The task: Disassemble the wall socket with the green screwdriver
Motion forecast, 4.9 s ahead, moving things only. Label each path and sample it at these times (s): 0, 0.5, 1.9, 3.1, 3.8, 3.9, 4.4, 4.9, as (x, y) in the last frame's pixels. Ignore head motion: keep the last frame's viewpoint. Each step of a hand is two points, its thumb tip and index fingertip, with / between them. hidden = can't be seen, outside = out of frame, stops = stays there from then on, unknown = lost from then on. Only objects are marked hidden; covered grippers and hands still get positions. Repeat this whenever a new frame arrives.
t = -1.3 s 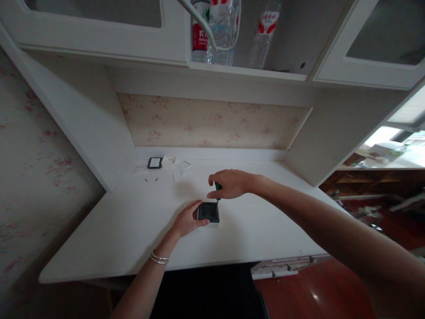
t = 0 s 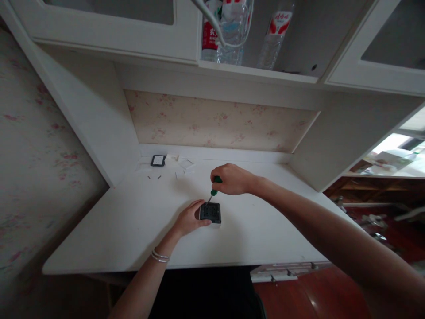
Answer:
green screwdriver: (214, 191) (211, 195) (206, 192) stops
right hand: (216, 185)/(214, 184) (211, 190)/(210, 190) (205, 188)/(199, 186) (200, 183)/(198, 182) (201, 185)/(199, 183) (203, 192)/(196, 185) (200, 186)/(201, 184) (203, 190)/(194, 185)

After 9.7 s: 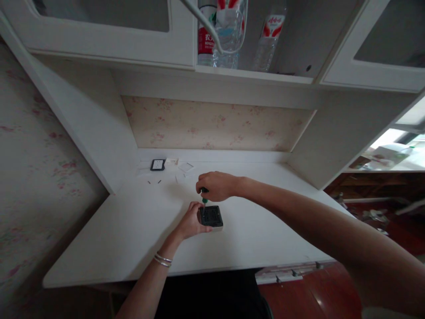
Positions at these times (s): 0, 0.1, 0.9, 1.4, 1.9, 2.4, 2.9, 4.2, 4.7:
green screwdriver: (205, 198) (206, 196) (234, 214) (231, 222) stops
dark square socket module: (211, 216) (211, 216) (209, 207) (217, 210) (215, 212) (212, 213) (212, 212) (215, 217) (218, 218)
left hand: (211, 230)/(206, 208) (211, 230)/(206, 208) (209, 220)/(200, 198) (218, 223)/(208, 201) (214, 223)/(205, 201) (203, 212)/(202, 202) (205, 213)/(206, 208) (209, 215)/(208, 213) (210, 215)/(212, 214)
right hand: (205, 194)/(199, 194) (208, 191)/(202, 193) (241, 232)/(232, 220) (236, 211)/(229, 208) (226, 211)/(222, 206) (223, 210)/(219, 206) (224, 211)/(221, 207) (217, 210)/(214, 207) (216, 210)/(212, 208)

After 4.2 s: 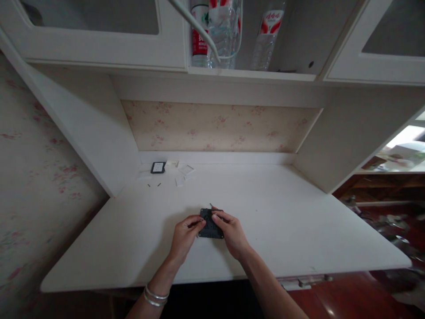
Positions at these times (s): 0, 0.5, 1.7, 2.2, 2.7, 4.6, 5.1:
dark square socket module: (211, 223) (214, 225) (209, 223) (234, 218) (229, 198) hidden (195, 167)
white socket back box: (209, 224) (209, 224) (209, 224) (209, 224) (209, 224) (209, 224) (201, 206)
left hand: (205, 221)/(205, 219) (206, 222)/(208, 220) (200, 211)/(202, 211) (162, 191)/(163, 192) (159, 187)/(159, 189) (171, 205)/(175, 203) (196, 219)/(201, 216)
right hand: (213, 216)/(210, 213) (212, 217)/(209, 214) (212, 221)/(209, 208) (241, 210)/(240, 211) (234, 189)/(233, 192) unknown

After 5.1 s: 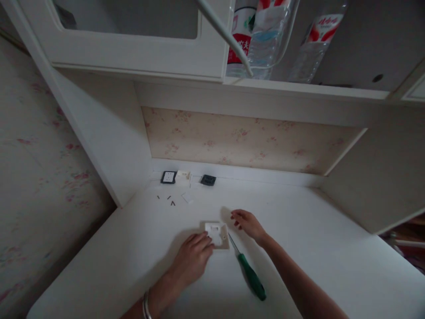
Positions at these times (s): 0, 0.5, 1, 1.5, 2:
green screwdriver: (246, 267) (244, 265) (244, 264) (210, 265) (176, 252)
white socket back box: (216, 235) (202, 197) (203, 197) (202, 204) (202, 204)
left hand: (209, 252)/(216, 248) (192, 210)/(204, 203) (194, 214)/(204, 200) (216, 278)/(209, 261) (174, 271)/(177, 255)
right hand: (233, 214)/(231, 216) (249, 283)/(249, 265) (251, 284)/(248, 264) (225, 296)/(218, 277) outside

